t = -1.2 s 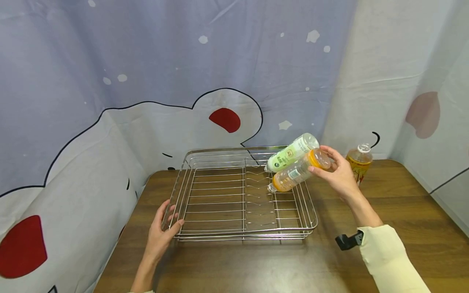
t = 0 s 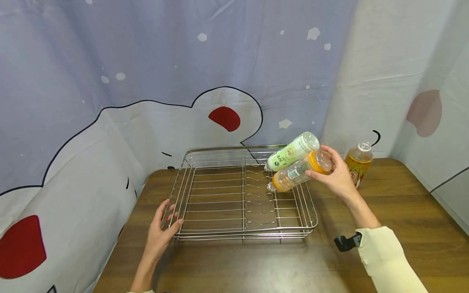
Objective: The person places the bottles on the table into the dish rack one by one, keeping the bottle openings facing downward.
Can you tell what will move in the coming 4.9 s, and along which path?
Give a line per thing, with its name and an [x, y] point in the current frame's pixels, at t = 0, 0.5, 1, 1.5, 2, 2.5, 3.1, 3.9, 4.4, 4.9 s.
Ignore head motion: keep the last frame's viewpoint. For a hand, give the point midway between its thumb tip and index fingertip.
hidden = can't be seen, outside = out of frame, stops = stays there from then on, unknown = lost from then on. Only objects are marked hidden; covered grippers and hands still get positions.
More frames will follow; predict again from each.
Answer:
bottle with yellow and red label: [357, 166] [357, 166] [357, 166] [357, 166] [357, 166] [356, 168] [355, 167] [363, 166] [370, 164] [375, 163]
right hand: [310, 158] [310, 159] [313, 160] [358, 155] [362, 161] [354, 168] [350, 171] [357, 171] [363, 170] [366, 169]

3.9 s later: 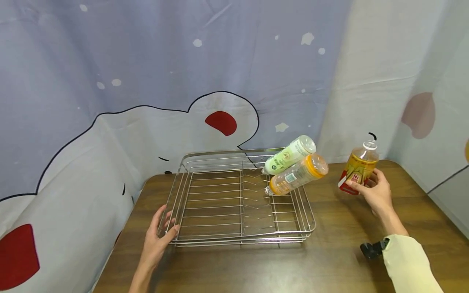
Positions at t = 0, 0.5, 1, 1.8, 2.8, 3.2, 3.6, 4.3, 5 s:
bottle with yellow and red label: [359, 168] [366, 167] [370, 166] [349, 171] [309, 183] [298, 185] [291, 193] [278, 204] [278, 206]
left hand: [171, 214] [171, 214] [171, 214] [171, 212] [170, 200] [194, 190] [222, 187] [257, 199] [260, 205]
right hand: [354, 173] [360, 173] [362, 171] [344, 177] [308, 186] [302, 188] [293, 193] [283, 202] [282, 204]

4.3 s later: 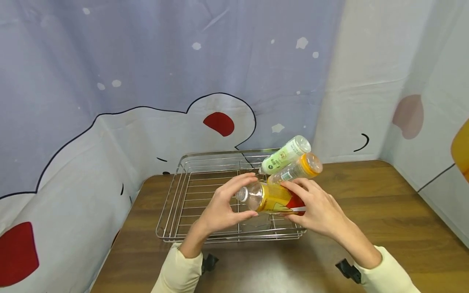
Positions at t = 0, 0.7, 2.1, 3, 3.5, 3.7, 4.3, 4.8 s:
bottle with yellow and red label: [274, 199] [274, 202] [271, 202] [283, 203] [286, 199] [295, 195] [308, 193] [306, 197]
left hand: [255, 196] [257, 202] [242, 204] [255, 207] [243, 200] [225, 197] [182, 200] [172, 205]
right hand: [279, 199] [279, 201] [312, 202] [309, 194] [313, 191] [321, 188] [328, 187] [318, 188]

